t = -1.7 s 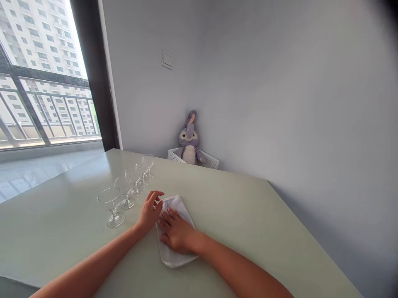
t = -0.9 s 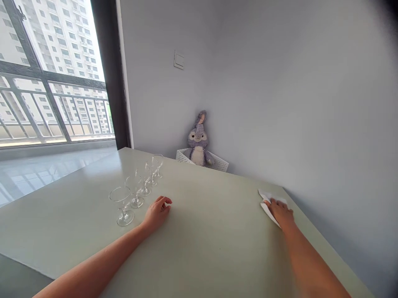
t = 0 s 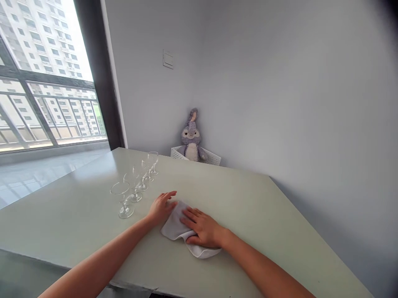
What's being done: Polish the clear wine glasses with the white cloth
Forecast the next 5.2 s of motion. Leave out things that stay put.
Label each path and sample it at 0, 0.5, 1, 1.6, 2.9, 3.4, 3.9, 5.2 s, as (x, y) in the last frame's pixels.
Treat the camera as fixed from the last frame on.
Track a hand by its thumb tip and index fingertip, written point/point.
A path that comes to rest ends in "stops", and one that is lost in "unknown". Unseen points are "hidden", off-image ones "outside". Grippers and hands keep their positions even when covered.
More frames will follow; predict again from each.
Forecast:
white cloth: (187, 229) (185, 234) (190, 238) (195, 241) (197, 240) (196, 237) (191, 227) (201, 217)
left hand: (174, 202)/(177, 194) (171, 208)/(173, 205) (183, 209)/(182, 211) (184, 221)/(186, 212) (188, 224)/(179, 229) (186, 215)/(183, 206) (185, 196)/(178, 204) (208, 238)/(211, 240)
right hand: (189, 244)/(182, 219) (198, 215)/(198, 217) (191, 214)/(190, 210) (197, 214)/(188, 204) (202, 215)/(212, 219) (201, 210)/(202, 207) (207, 210)/(208, 216) (205, 204)/(203, 210)

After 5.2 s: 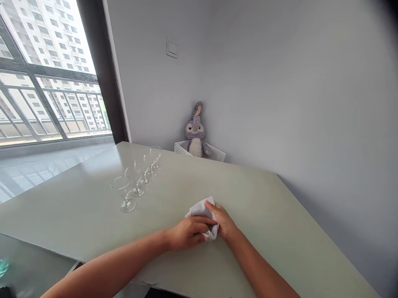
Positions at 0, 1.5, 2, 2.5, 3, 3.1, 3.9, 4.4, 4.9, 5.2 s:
white cloth: (202, 214) (219, 205) (205, 208) (205, 223) (205, 217) (201, 217) (207, 220) (206, 217) (208, 211) (214, 199)
clear wine glass: (124, 192) (168, 179) (196, 192) (200, 203) (200, 202) (200, 203) (203, 209) (201, 206) stops
left hand: (209, 237)/(212, 239) (172, 186)/(167, 174) (198, 199)/(195, 184) (199, 207)/(204, 194) (200, 210)/(203, 194) (201, 212)/(204, 201) (202, 211)/(200, 212) (200, 210)/(199, 209) (199, 208)/(195, 211) (197, 204)/(193, 212)
right hand: (207, 201)/(204, 208) (232, 192)/(228, 193) (207, 204)/(203, 191) (201, 211)/(196, 211) (207, 217)/(201, 212) (205, 215)/(201, 214) (210, 218)/(210, 218) (206, 218)/(204, 216) (207, 215)/(201, 213) (219, 206)/(207, 203)

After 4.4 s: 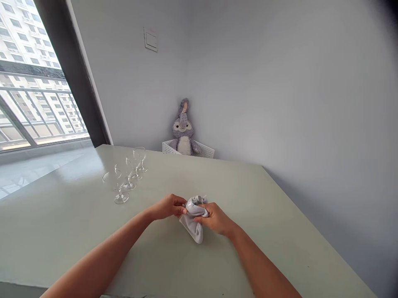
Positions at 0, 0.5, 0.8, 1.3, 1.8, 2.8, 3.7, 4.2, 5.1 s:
white cloth: (195, 218) (196, 211) (203, 197) (191, 197) (190, 204) (186, 220) (187, 205) (201, 200) (195, 223)
clear wine glass: (191, 206) (190, 205) (190, 204) (194, 203) (197, 202) (189, 201) (176, 197) (184, 198) (165, 179)
left hand: (189, 211)/(188, 210) (188, 209)/(184, 212) (185, 205)/(182, 213) (185, 210)/(180, 214) (195, 209)/(195, 198) (188, 199)/(189, 185) (183, 192)/(183, 190) (185, 195)/(183, 186) (177, 190)/(169, 178)
right hand: (195, 219)/(193, 217) (197, 215)/(190, 214) (208, 204)/(196, 203) (190, 215)/(184, 201) unknown

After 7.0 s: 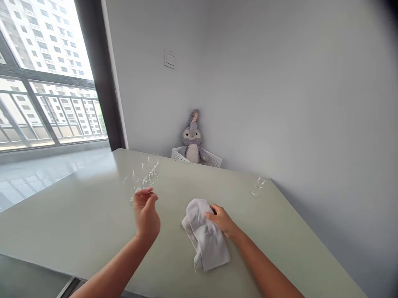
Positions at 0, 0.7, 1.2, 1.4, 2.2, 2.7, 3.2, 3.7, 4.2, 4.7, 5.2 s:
white cloth: (205, 235) (210, 225) (217, 214) (210, 218) (216, 220) (217, 221) (210, 222) (207, 225) (210, 219) (215, 222) (223, 196)
clear wine glass: (132, 189) (160, 191) (197, 202) (199, 209) (202, 211) (201, 212) (204, 214) (198, 220) (202, 213) (197, 219) (195, 199)
left hand: (155, 196)/(149, 193) (166, 196)/(161, 190) (197, 207)/(195, 194) (194, 211)/(197, 200) (203, 222)/(203, 203) (201, 223)/(202, 203) (200, 220)/(203, 204) (196, 225)/(197, 220) (197, 213)/(199, 206) (192, 221)/(183, 224) (191, 205)/(187, 209)
right hand: (207, 215)/(209, 216) (217, 205)/(220, 199) (208, 216)/(205, 203) (202, 223)/(196, 210) (206, 223)/(206, 218) (210, 222)/(208, 218) (205, 220)/(201, 213) (202, 233)/(195, 222) (204, 221)/(202, 215) (208, 227)/(196, 226) (218, 213)/(216, 198)

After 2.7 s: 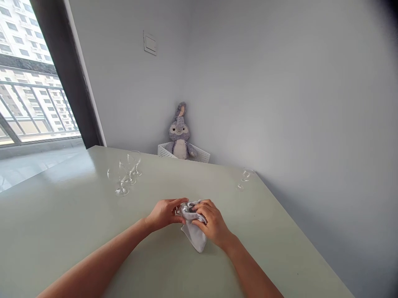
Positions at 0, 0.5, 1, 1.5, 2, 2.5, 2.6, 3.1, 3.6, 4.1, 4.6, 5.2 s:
white cloth: (195, 226) (188, 231) (184, 236) (184, 228) (188, 231) (201, 197) (186, 208) (203, 217) (184, 233) (196, 243) (195, 224) (204, 219)
clear wine glass: (186, 211) (189, 212) (183, 220) (188, 212) (182, 219) (181, 197) (183, 199) (197, 212) (195, 204) (185, 206) (181, 205) (181, 203)
left hand: (186, 223)/(188, 201) (185, 219)/(189, 202) (181, 225)/(182, 219) (182, 212)/(185, 205) (175, 222)/(166, 225) (175, 204)/(173, 209) (179, 212)/(176, 216) (189, 216)/(192, 203) (194, 219)/(191, 195) (183, 208)/(191, 197) (186, 204)/(184, 199) (181, 199)/(183, 194)
right hand: (195, 220)/(193, 217) (190, 219)/(186, 212) (186, 233)/(180, 222) (189, 220)/(187, 214) (194, 226)/(180, 227) (204, 210)/(202, 195) (187, 223)/(183, 207) (209, 197)/(203, 204) (196, 213)/(189, 203) (192, 214)/(186, 225) (194, 213)/(192, 215) (206, 206)/(199, 210)

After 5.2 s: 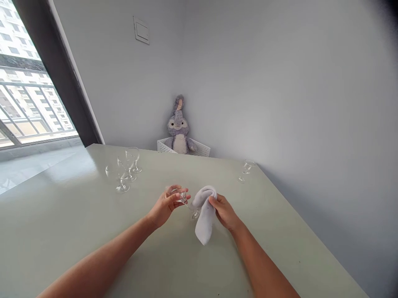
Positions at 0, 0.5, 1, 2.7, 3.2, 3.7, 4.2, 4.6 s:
white cloth: (205, 213) (201, 223) (196, 221) (188, 234) (188, 220) (196, 211) (207, 205) (186, 221)
clear wine glass: (181, 198) (180, 199) (180, 201) (235, 172) stops
clear wine glass: (118, 176) (118, 176) (118, 176) (118, 176) (118, 176) (120, 174) (183, 187) (189, 202)
left hand: (180, 194)/(182, 189) (180, 193)/(184, 194) (187, 208)/(179, 191) (181, 198)/(183, 192) (136, 181)/(131, 181) (135, 174)/(120, 172) (184, 192)/(179, 179) (184, 202)/(189, 189)
right hand: (207, 200)/(200, 204) (205, 200)/(195, 206) (198, 200)/(189, 209) (217, 184)/(216, 192) (191, 204)/(191, 208) (204, 195)/(200, 195) (207, 200)/(208, 194) (187, 216)/(183, 203)

